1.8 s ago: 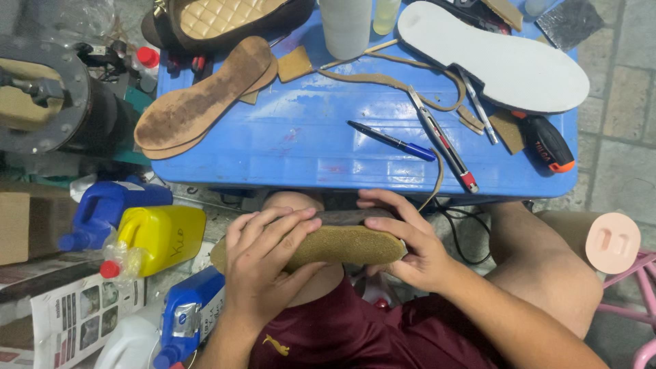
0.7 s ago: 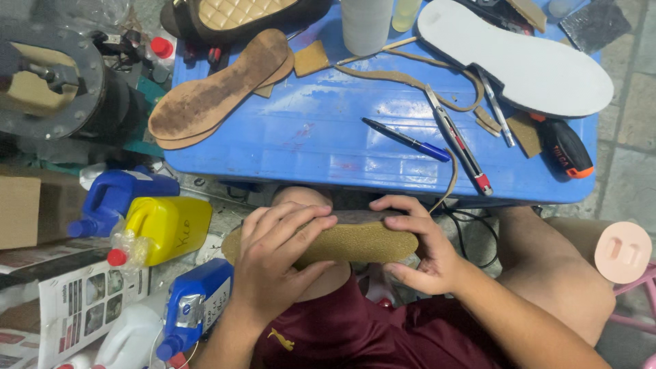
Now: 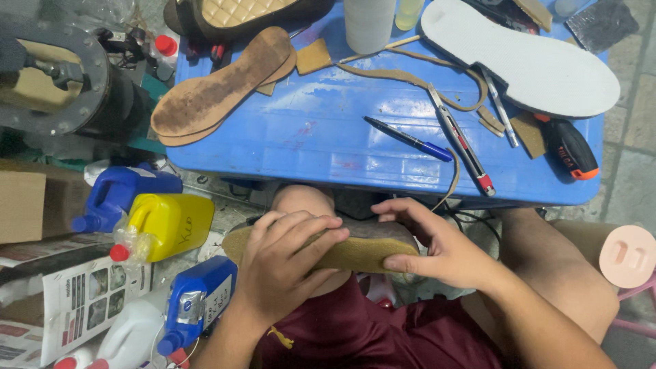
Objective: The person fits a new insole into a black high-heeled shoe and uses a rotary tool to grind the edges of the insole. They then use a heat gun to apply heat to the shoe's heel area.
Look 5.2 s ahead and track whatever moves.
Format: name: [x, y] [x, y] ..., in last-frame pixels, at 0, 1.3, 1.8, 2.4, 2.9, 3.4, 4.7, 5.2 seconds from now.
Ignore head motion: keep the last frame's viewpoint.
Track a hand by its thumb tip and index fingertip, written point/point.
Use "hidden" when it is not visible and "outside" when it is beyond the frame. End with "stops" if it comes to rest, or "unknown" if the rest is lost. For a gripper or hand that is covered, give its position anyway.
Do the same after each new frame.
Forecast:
tan rubber sole: [338, 254] [374, 212] [422, 207] [429, 205] [454, 196] [458, 195] [424, 240] [412, 237]
dark flat shoe with gold buckle: [361, 229] [410, 212] [452, 200] [404, 234] [432, 235] [434, 238] [455, 247] [476, 238]
left hand: [335, 269]/[343, 230] [366, 224]/[280, 128] [447, 223]/[447, 154] [457, 175]/[435, 131] [460, 145]/[459, 121] [471, 134]/[456, 101] [419, 252]/[476, 231] [414, 245]/[465, 226]
right hand: [389, 266]/[377, 213] [410, 280]/[391, 237] [422, 268]/[426, 230] [428, 269]/[418, 232] [489, 268]/[444, 228] [487, 271]/[439, 219] [451, 245]/[467, 236] [460, 245]/[489, 250]

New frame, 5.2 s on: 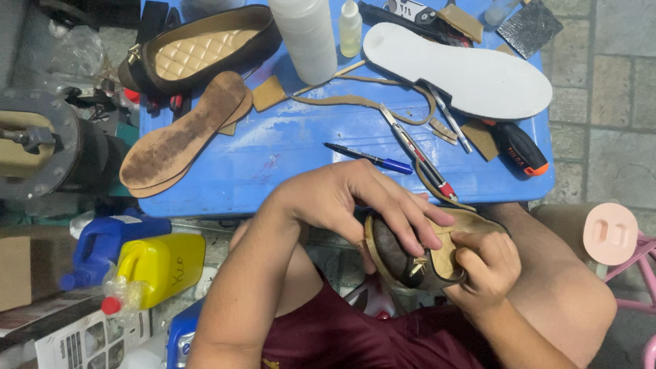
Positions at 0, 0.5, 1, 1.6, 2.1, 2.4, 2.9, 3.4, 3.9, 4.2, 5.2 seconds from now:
tan rubber sole: [375, 258] [360, 227] [433, 245] [432, 267] [372, 230] [412, 303] [405, 335] outside [412, 304] [432, 282] [277, 288]
dark flat shoe with gold buckle: [436, 251] [450, 233] [487, 209] [487, 221] [462, 253] [473, 318] outside outside [371, 357] [260, 200] [267, 189]
left hand: [366, 272]/[406, 250] [361, 247]/[394, 228] [425, 251]/[451, 190] [423, 252]/[442, 212] [430, 277]/[396, 199] [466, 361]/[437, 278] outside/[463, 354] outside [336, 312]/[345, 256] [260, 157]/[278, 116] [304, 272]/[312, 278]
right hand: [432, 255]/[459, 257] [463, 265]/[483, 255] [530, 238]/[532, 207] [520, 242]/[528, 225] [477, 272]/[482, 274] [452, 319]/[470, 308] outside/[471, 357] outside/[483, 353] [416, 344]/[405, 293] [432, 316]/[419, 283] [506, 315]/[511, 310]

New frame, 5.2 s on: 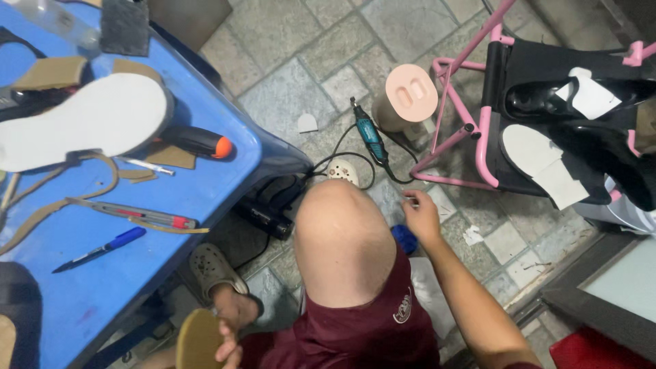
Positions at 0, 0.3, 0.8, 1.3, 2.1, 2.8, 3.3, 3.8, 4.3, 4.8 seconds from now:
tan rubber sole: [200, 343] [249, 350] [267, 353] [257, 345] [197, 321] [189, 338] [196, 332] [202, 326] stops
teal and black rotary tool: [369, 135] [353, 115] [349, 114] [352, 28] [126, 301] [138, 316] [135, 329] [137, 344] [137, 355] [127, 355]
left hand: [215, 311]/[233, 305] [240, 340]/[265, 334] [249, 331]/[267, 323] [264, 288]/[264, 270] [128, 286]/[184, 273] [139, 283]/[176, 287] [138, 277]/[173, 271] [146, 273]/[178, 269] [148, 271]/[180, 265] [147, 270]/[179, 262]
right hand: [402, 199]/[405, 190] [353, 134]/[368, 112] [355, 119]/[361, 118] outside/[367, 9] [209, 258]/[181, 211] [225, 286]/[202, 247] [227, 299]/[203, 262] [230, 308]/[205, 274] [229, 316]/[203, 281] [224, 315]/[196, 282]

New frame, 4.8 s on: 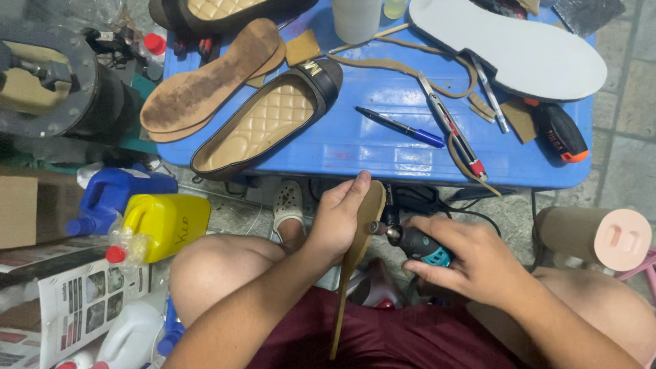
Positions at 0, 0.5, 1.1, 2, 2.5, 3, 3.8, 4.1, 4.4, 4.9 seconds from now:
tan rubber sole: [354, 254] [356, 254] [358, 254] [357, 252] [355, 254] [375, 307] [383, 215] stops
teal and black rotary tool: [426, 248] [433, 239] [424, 253] [428, 245] [418, 254] [483, 225] [460, 224] [452, 219] [449, 217] [438, 229]
left hand: [361, 176]/[380, 193] [363, 176]/[383, 194] [368, 176]/[386, 191] [365, 173]/[382, 193] [362, 174]/[379, 192] [374, 238]/[373, 245] [388, 173]/[384, 155] [386, 174]/[387, 158] [384, 171]/[386, 155] [379, 168]/[381, 150]
right hand: [409, 271]/[408, 226] [416, 261]/[419, 215] [409, 272]/[409, 229] [412, 266]/[416, 223] [404, 278]/[405, 235] [462, 247]/[472, 197] [435, 238]/[446, 193] [428, 234]/[440, 192] [428, 233]/[437, 192] [420, 246]/[429, 202]

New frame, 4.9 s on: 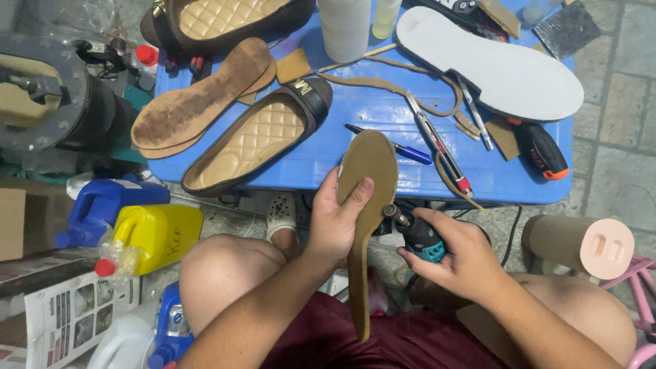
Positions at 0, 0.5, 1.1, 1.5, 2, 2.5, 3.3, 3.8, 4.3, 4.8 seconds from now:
teal and black rotary tool: [423, 240] [415, 250] [421, 242] [413, 250] [419, 250] [412, 261] [421, 251] [416, 260] stops
left hand: [364, 181]/[367, 162] [363, 179]/[368, 166] [361, 180]/[368, 167] [364, 181]/[367, 167] [365, 180]/[373, 174] stops
right hand: [406, 256]/[414, 213] [400, 264]/[407, 223] [402, 254]/[410, 212] [400, 265]/[407, 225] [403, 264]/[410, 223] [401, 276]/[402, 238] [407, 264]/[412, 225] [405, 274]/[404, 237] [404, 277]/[404, 236] [404, 281]/[401, 243]

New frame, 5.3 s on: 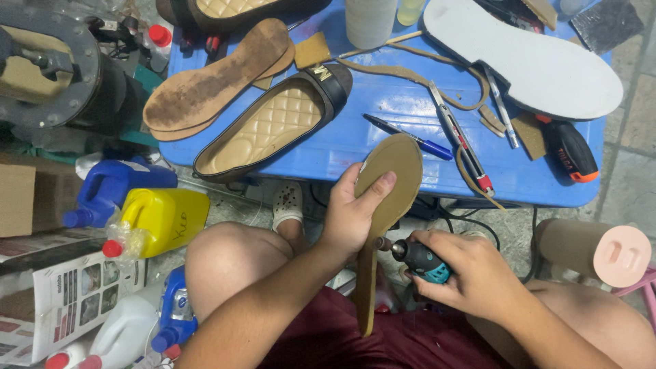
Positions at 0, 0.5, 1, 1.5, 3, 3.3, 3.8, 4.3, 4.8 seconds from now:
tan rubber sole: [378, 223] [363, 215] [375, 204] [378, 200] [384, 200] [384, 203] [382, 206] [376, 205] [382, 203]
teal and black rotary tool: [426, 263] [455, 247] [449, 246] [431, 246] [431, 246] [424, 257] [429, 249] [416, 270] [450, 251]
left hand: [387, 175]/[389, 169] [361, 176]/[358, 155] [361, 175]/[379, 172] [370, 169]/[385, 164] [379, 170]/[390, 165] [378, 171]/[389, 169] [378, 174]/[388, 172] [372, 171]/[383, 168] [369, 179]/[383, 165]
right hand: [416, 281]/[413, 242] [434, 263]/[444, 218] [426, 260]/[437, 217] [415, 261]/[422, 216] [416, 262]/[423, 219] [413, 274]/[411, 230] [417, 266]/[419, 224] [412, 286]/[407, 245] [428, 265]/[435, 223]

